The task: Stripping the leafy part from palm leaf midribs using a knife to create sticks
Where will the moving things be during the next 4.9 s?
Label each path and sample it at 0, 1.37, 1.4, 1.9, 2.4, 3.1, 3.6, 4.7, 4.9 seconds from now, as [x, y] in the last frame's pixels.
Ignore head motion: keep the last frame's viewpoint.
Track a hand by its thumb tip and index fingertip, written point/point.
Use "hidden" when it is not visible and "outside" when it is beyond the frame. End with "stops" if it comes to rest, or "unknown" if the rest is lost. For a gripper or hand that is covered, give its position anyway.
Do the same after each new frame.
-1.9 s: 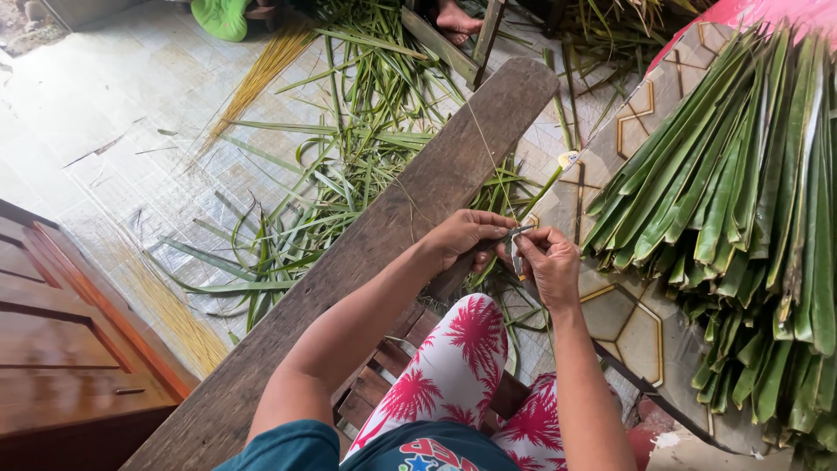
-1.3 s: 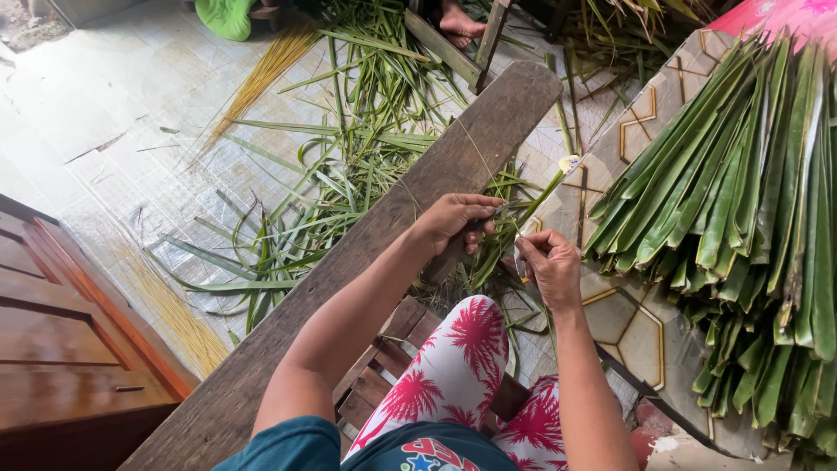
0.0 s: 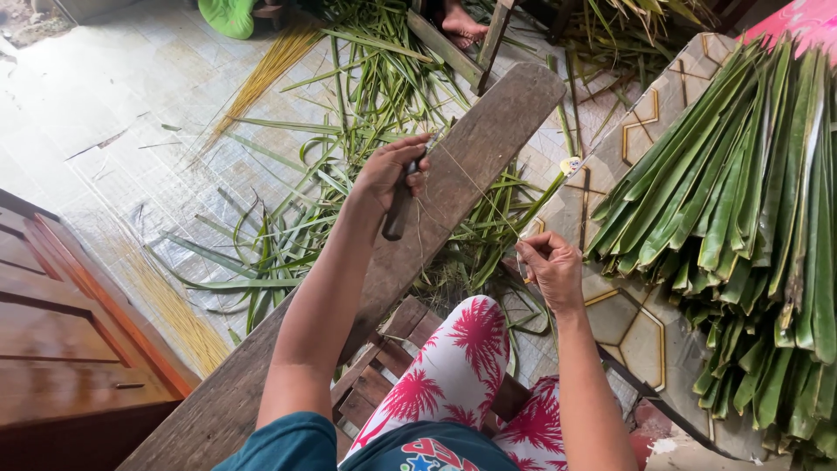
wooden-handled knife: [407, 187] [473, 247] [475, 250] [450, 221] [449, 222] [478, 258] [478, 256] [391, 176] [372, 165]
thin palm leaf midrib: [471, 183] [503, 168] [502, 169] [486, 176] [496, 169] [498, 174] [497, 169] [467, 186] [477, 178]
left hand: [422, 149]/[428, 136] [507, 223]/[518, 216] [509, 226]/[520, 219] [469, 184]/[476, 170] [472, 186]/[480, 175] [510, 237]/[519, 228] [507, 231]/[515, 224] [397, 136]/[400, 123] [374, 122]/[379, 107]

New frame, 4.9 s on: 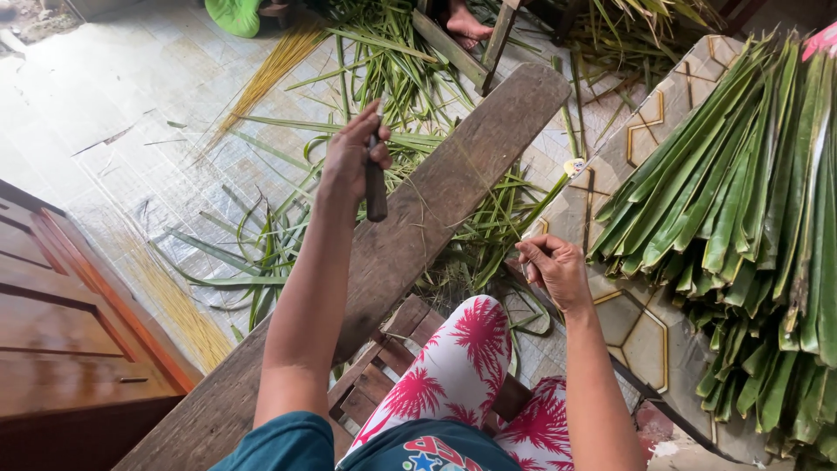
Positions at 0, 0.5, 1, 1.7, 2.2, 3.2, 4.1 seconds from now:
wooden-handled knife: [375, 164] [476, 255] [479, 257] [450, 221] [410, 191] [465, 246] [466, 249]
thin palm leaf midrib: [480, 178] [500, 174] [498, 174] [481, 181] [472, 186] [497, 167] [492, 173]
left hand: [378, 120]/[383, 106] [505, 229]/[514, 220] [508, 233]/[517, 223] [465, 189]/[470, 176] [418, 152]/[422, 139] [494, 218]/[502, 209] [489, 226]/[487, 198]

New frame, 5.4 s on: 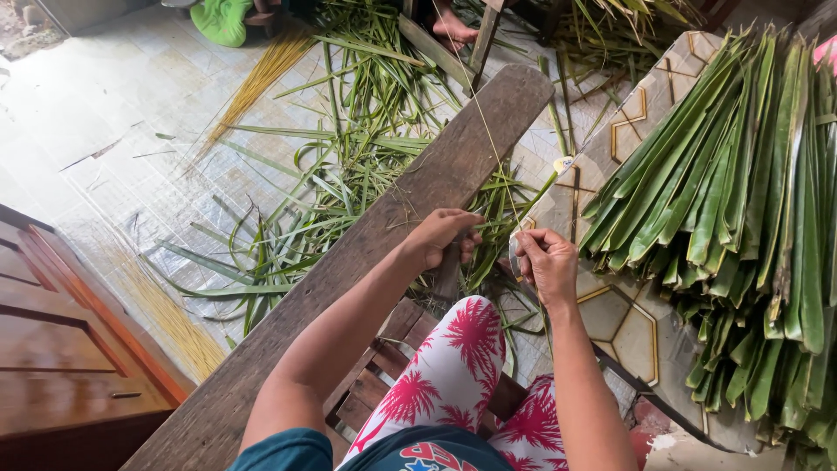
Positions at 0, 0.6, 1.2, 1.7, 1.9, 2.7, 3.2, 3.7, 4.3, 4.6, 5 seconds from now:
wooden-handled knife: [454, 256] [464, 260] [465, 263] [463, 264] [461, 263] [471, 251] [471, 256] [469, 254] [466, 255] stops
thin palm leaf midrib: [493, 147] [481, 152] [481, 175] [475, 175] [474, 174] [490, 164] [485, 163] [487, 169] [483, 168] [481, 171] [478, 177]
left hand: [482, 219]/[482, 221] [491, 235]/[499, 223] [493, 240]/[502, 229] [492, 238]/[502, 226] [490, 236]/[500, 225] [501, 231]/[509, 223] [499, 234]/[507, 226] [497, 234]/[506, 226] [496, 234]/[505, 227] stops

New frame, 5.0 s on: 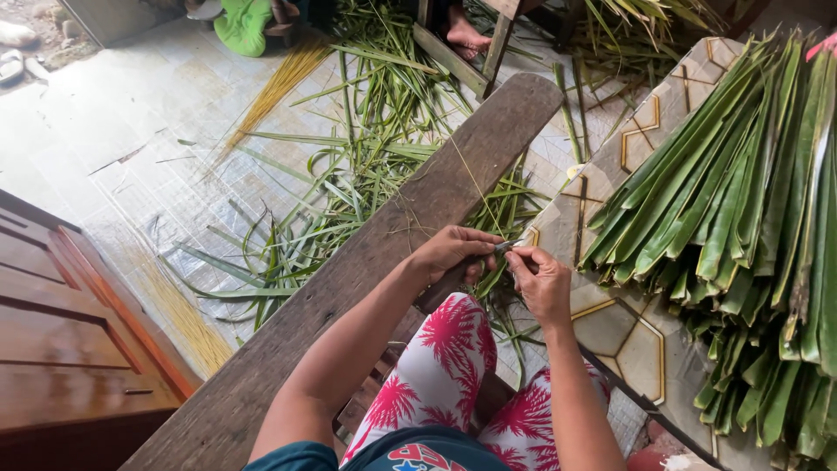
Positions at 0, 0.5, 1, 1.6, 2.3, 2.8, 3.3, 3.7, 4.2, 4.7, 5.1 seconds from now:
wooden-handled knife: [463, 268] [448, 262] [419, 231] [397, 223] [456, 276] [444, 255] [413, 228] [457, 278] [467, 276] [443, 243] [468, 275]
thin palm leaf midrib: [479, 191] [473, 194] [466, 212] [484, 192] [473, 196] [469, 201] [477, 194] [480, 190] [480, 193] [471, 205] [476, 194]
left hand: [492, 249]/[500, 242] [480, 234]/[488, 225] [436, 195]/[442, 182] [409, 179]/[414, 162] [488, 250]/[498, 241] [466, 223]/[474, 212] [419, 190]/[424, 173] [488, 248]/[499, 238] [494, 252]/[504, 243] [458, 212]/[466, 200] [497, 251]/[506, 244]

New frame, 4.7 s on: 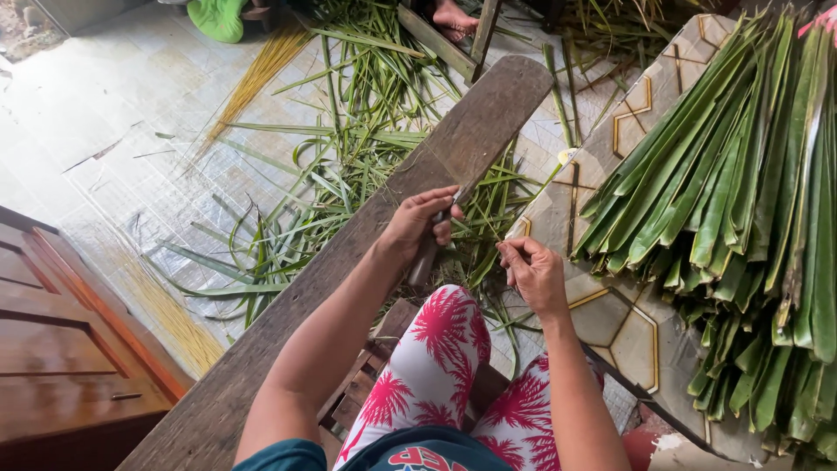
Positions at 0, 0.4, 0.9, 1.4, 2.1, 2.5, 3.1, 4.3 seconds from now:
wooden-handled knife: [434, 235] [461, 268] [449, 257] [408, 211] [465, 268] [455, 263] [413, 218] [453, 266]
thin palm leaf midrib: [462, 196] [467, 185] [463, 188] [455, 203] [471, 183] [465, 191] [451, 210] [461, 187]
left hand: [449, 204]/[457, 191] [490, 242]/[498, 235] [476, 223]/[482, 216] [408, 171]/[411, 161] [486, 241]/[496, 230] [477, 234]/[485, 223] [418, 182]/[423, 170] [481, 236]/[490, 226]

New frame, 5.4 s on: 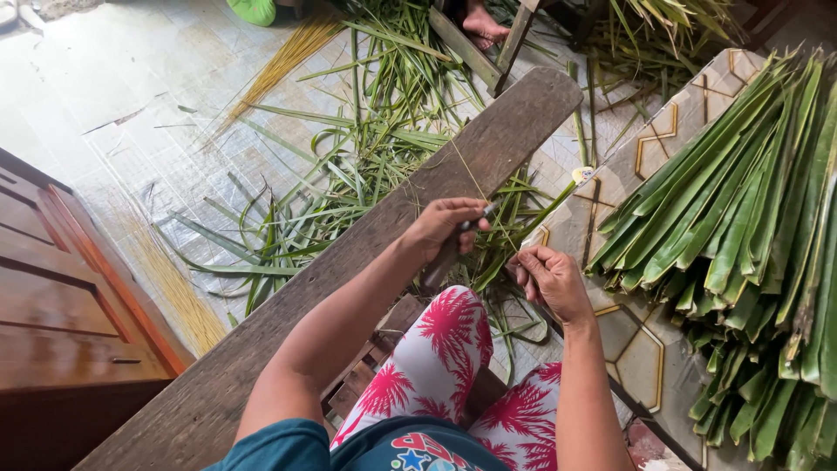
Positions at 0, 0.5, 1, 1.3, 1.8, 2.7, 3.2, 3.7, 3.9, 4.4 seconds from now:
wooden-handled knife: [454, 243] [412, 201] [468, 267] [451, 232] [430, 211] [471, 262] [469, 263] [471, 264] [472, 268] [478, 270]
thin palm leaf midrib: [480, 192] [484, 191] [484, 187] [478, 193] [476, 207] [488, 189] [491, 182] [493, 179] [489, 185] [490, 188]
left hand: [478, 210]/[484, 201] [416, 158]/[418, 149] [503, 244]/[510, 240] [465, 199]/[471, 190] [436, 173]/[440, 163] [498, 233]/[505, 224] [497, 230]/[504, 220] [500, 234]/[508, 223] [503, 239]/[511, 229] [508, 249]/[514, 240]
right hand: [520, 252]/[512, 264] [521, 253]/[513, 263] [521, 250]/[514, 261] [515, 257]/[511, 257] [514, 259]/[510, 259] [520, 250]/[511, 257] [524, 249]/[510, 253] [520, 248]/[511, 246] [518, 246]/[509, 250] [519, 246]/[510, 257]

